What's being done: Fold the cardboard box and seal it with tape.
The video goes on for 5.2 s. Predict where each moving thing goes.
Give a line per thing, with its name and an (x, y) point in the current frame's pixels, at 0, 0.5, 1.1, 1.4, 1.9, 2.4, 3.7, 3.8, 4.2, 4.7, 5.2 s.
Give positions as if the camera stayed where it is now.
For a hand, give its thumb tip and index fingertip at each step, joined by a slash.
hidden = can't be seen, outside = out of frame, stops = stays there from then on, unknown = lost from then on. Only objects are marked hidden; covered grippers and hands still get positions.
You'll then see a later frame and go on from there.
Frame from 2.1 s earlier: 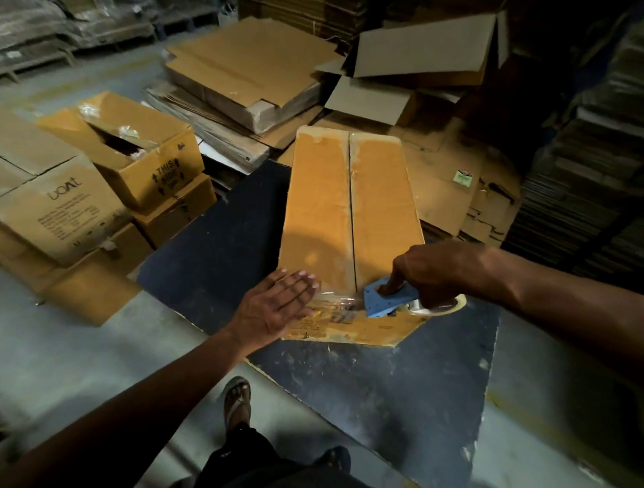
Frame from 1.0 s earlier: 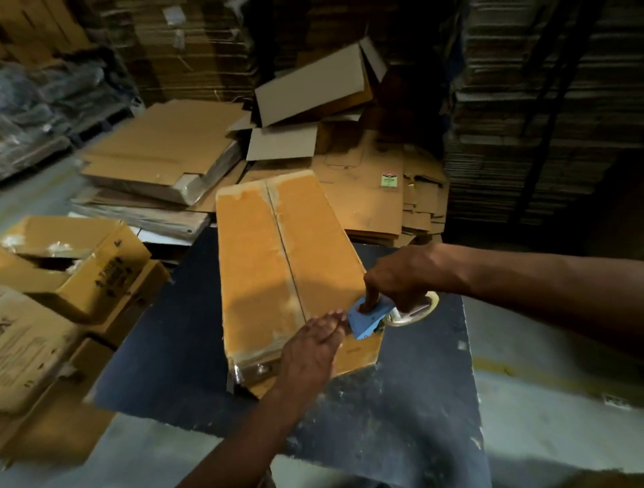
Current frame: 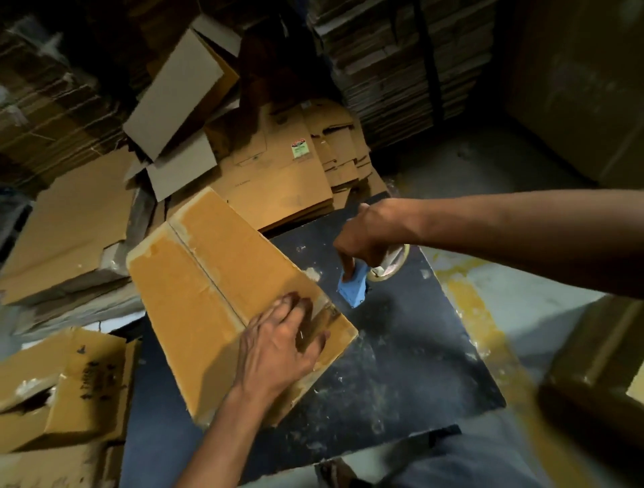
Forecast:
orange-brown cardboard box: (233, 307) (250, 303) (269, 293) (261, 294) (250, 307) (225, 314) (235, 320) (236, 319) (241, 324) (236, 322) (233, 320)
blue tape dispenser with tape roll: (370, 272) (384, 270) (396, 308) (390, 310) (372, 307) (401, 298) stops
left hand: (326, 332)/(306, 301) (346, 323)/(330, 295) (340, 304)/(335, 292) (349, 320)/(337, 305) (330, 281)/(330, 293) (327, 281)/(322, 296) (328, 281)/(321, 297) (329, 282)/(322, 297) (328, 280)/(326, 294) (327, 280)/(325, 291) (328, 278)/(328, 288)
right hand: (369, 266)/(342, 270) (370, 278)/(363, 266) (407, 294)/(382, 293) (398, 295)/(376, 299) (381, 295)/(360, 274) (309, 353)/(336, 307) (327, 307)/(332, 300) (330, 310)/(336, 304) (339, 304)/(336, 295) (326, 304)/(329, 287) (293, 332)/(338, 285)

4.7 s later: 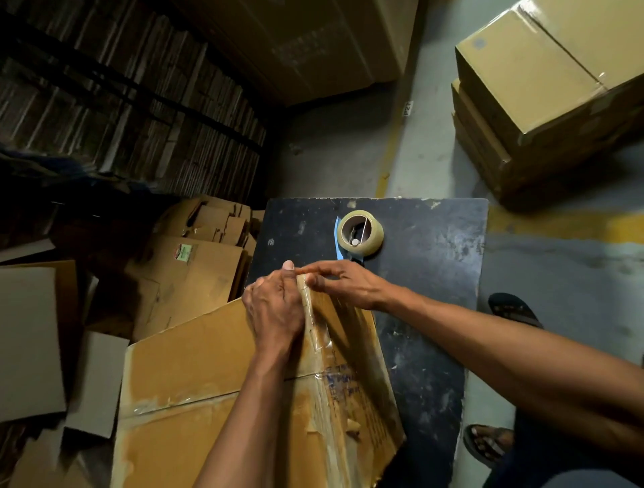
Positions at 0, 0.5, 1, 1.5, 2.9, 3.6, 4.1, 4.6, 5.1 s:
orange-brown cardboard box: (260, 387) (257, 391) (254, 396) (243, 418) (233, 424) (232, 429) (224, 449) (237, 449) (231, 439)
left hand: (283, 262)/(298, 282) (283, 262)/(299, 278) (285, 261)/(300, 277) (294, 393)/(280, 362) (362, 486)/(315, 433) outside/(311, 442) outside/(320, 449) outside outside
right hand: (304, 277)/(295, 272) (310, 331)/(300, 264) (320, 357)/(308, 261) (340, 414)/(321, 309) outside/(305, 410) (348, 479)/(306, 414) (347, 484)/(310, 426) (235, 343)/(223, 313) (236, 394)/(238, 351)

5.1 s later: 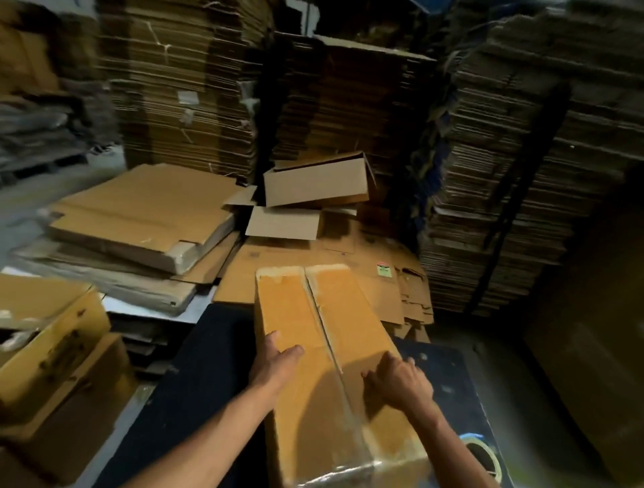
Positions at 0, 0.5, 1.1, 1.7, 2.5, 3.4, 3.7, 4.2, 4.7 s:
orange-brown cardboard box: (334, 372) (248, 403) (243, 408) (264, 335) (282, 347) (336, 341) stops
blue tape dispenser with tape roll: (481, 459) (481, 459) (481, 459) (481, 459) (481, 459) (477, 457) (475, 466) outside (475, 431)
left hand: (300, 346)/(280, 332) (302, 361)/(288, 341) (333, 433)/(319, 413) (252, 371)/(274, 340) (331, 404)/(276, 375) (393, 409)/(388, 384) (395, 405)/(389, 380) (419, 450)/(430, 486) (432, 403)/(432, 407)
right hand: (363, 371)/(384, 365) (327, 372)/(332, 372) (364, 317)/(369, 321) (367, 375)/(369, 386) (374, 335)/(375, 339) (477, 447)/(460, 418) (471, 454)/(469, 440) outside/(492, 475) (481, 452)/(464, 407)

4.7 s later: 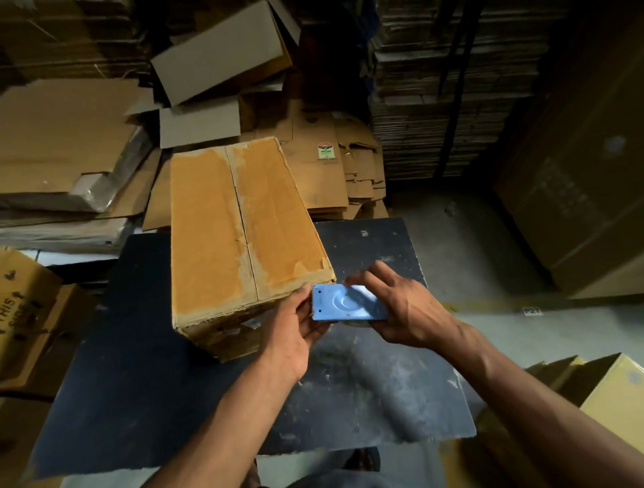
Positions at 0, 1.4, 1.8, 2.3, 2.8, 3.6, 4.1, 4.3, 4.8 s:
orange-brown cardboard box: (247, 247) (247, 247) (247, 247) (247, 247) (247, 247) (247, 247) (239, 238) (237, 237) (230, 241)
blue tape dispenser with tape roll: (352, 304) (122, 322) (79, 330) (91, 327) (90, 331) (81, 333) (80, 329) (81, 326) (210, 293)
left hand: (312, 287)/(317, 290) (139, 333)/(140, 337) (144, 332)/(145, 335) (168, 334)/(167, 337) (195, 340)/(191, 347) (201, 381)/(171, 333) (207, 335)/(187, 309) (194, 333)/(190, 312) (183, 337)/(190, 313)
right hand: (366, 320)/(348, 282) (236, 304)/(197, 287) (231, 301)/(191, 290) (235, 301)/(199, 292) (235, 302)/(198, 294) (226, 300)/(195, 292) (229, 297)/(194, 296) (232, 292)/(194, 295) (305, 282)/(275, 276)

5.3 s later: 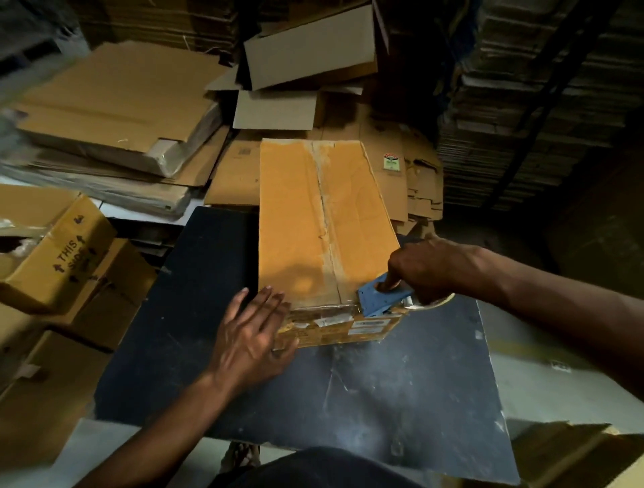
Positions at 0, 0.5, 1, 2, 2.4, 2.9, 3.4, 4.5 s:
orange-brown cardboard box: (325, 241) (335, 241) (348, 243) (361, 246) (372, 244) (388, 249) (396, 253) (376, 261)
blue tape dispenser with tape roll: (396, 296) (401, 296) (447, 295) (485, 299) (443, 316) (422, 316) (463, 360) (457, 344)
left hand: (290, 332)/(283, 299) (339, 313)/(353, 292) (355, 314)/(365, 289) (425, 327)/(410, 284) (427, 333)/(410, 297) (434, 331)/(413, 304) (444, 333)/(411, 310) (440, 302)/(427, 288)
right hand: (409, 292)/(373, 281) (419, 291)/(384, 280) (465, 288)/(428, 279) (513, 303)/(475, 284) (458, 315)/(440, 298) (436, 312)/(427, 298) (477, 349)/(456, 340) (439, 346)/(430, 312)

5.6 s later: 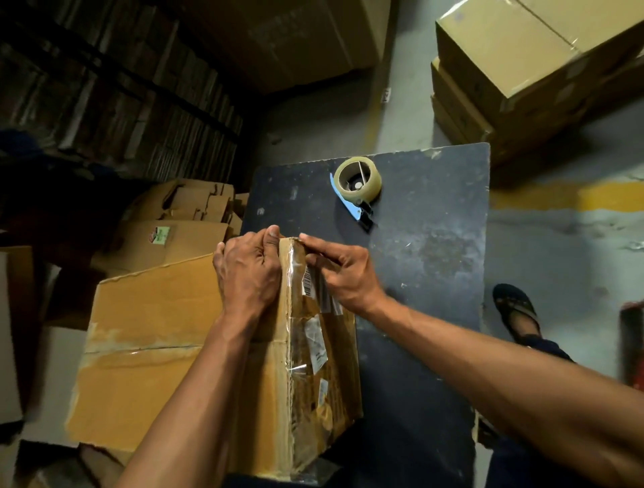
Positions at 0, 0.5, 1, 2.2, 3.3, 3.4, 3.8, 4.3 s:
orange-brown cardboard box: (226, 357) (225, 351) (217, 352) (222, 350) (212, 355) (208, 357) (208, 362) (202, 366)
left hand: (270, 228)/(277, 248) (269, 227)/(277, 254) (269, 228)/(278, 251) (269, 228)/(277, 251) (260, 232)/(261, 219) (247, 237)/(244, 220) (221, 432)/(219, 397) outside/(247, 432)
right hand: (312, 258)/(309, 234) (317, 318)/(309, 269) (329, 332)/(308, 275) (288, 253)/(277, 234) (300, 319)/(287, 217) (314, 322)/(300, 218) (299, 390)/(257, 293) (309, 400)/(252, 317)

